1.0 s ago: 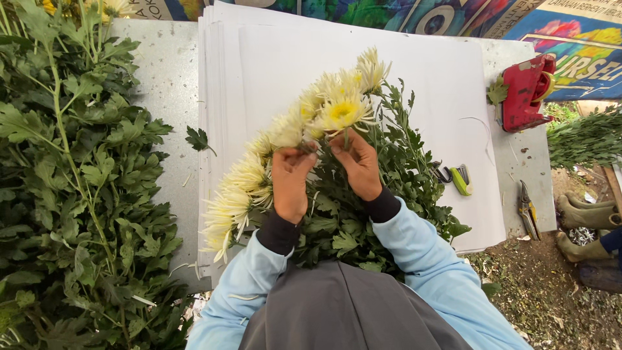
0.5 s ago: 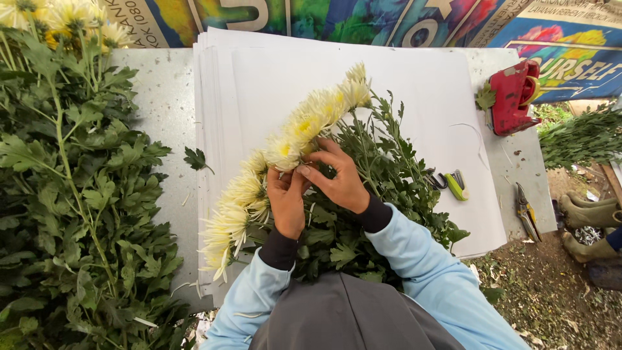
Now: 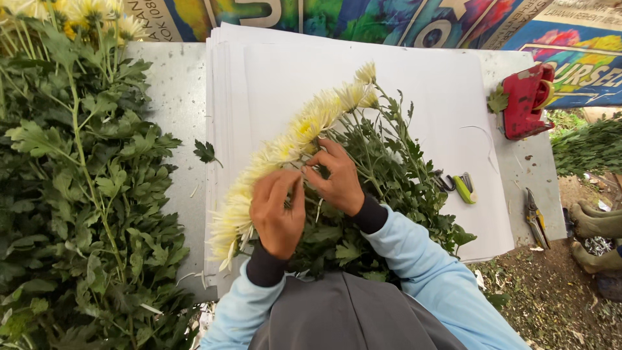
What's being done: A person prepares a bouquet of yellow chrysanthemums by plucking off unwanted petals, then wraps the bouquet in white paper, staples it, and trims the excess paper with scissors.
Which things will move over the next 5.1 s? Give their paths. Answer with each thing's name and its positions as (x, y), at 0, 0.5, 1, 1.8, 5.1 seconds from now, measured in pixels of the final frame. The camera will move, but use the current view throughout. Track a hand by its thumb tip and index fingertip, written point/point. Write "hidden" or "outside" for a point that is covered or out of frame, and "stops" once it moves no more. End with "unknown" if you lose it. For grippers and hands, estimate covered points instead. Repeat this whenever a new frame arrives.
bouquet of yellow chrysanthemums: (330, 180) (333, 180) (333, 180) (325, 182) (384, 286)
left hand: (299, 183)/(300, 175) (294, 166)/(287, 158) (292, 164)/(290, 168) (299, 264)/(296, 272) (359, 345)/(352, 335)
right hand: (308, 169)/(310, 171) (303, 174)/(306, 175) (303, 173)/(305, 175) (309, 170)/(310, 166) outside

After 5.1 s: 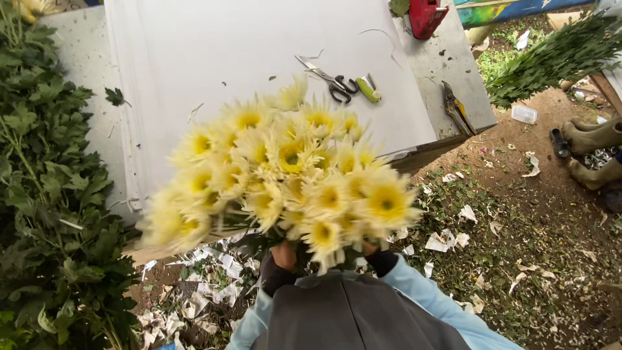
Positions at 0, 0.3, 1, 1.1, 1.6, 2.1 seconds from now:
bouquet of yellow chrysanthemums: (284, 185) (291, 174) (266, 161) (265, 159) (268, 193) (296, 202)
left hand: (276, 244)/(267, 237) (261, 209)/(260, 211) (323, 242)/(325, 227) (323, 245)/(328, 230) (268, 276)/(282, 291) (279, 282)/(274, 308)
right hand: (376, 240)/(357, 224) (349, 213)/(335, 209) (297, 232)/(291, 217) (296, 239)/(293, 228) (321, 252)/(310, 245) (397, 234)/(407, 236)

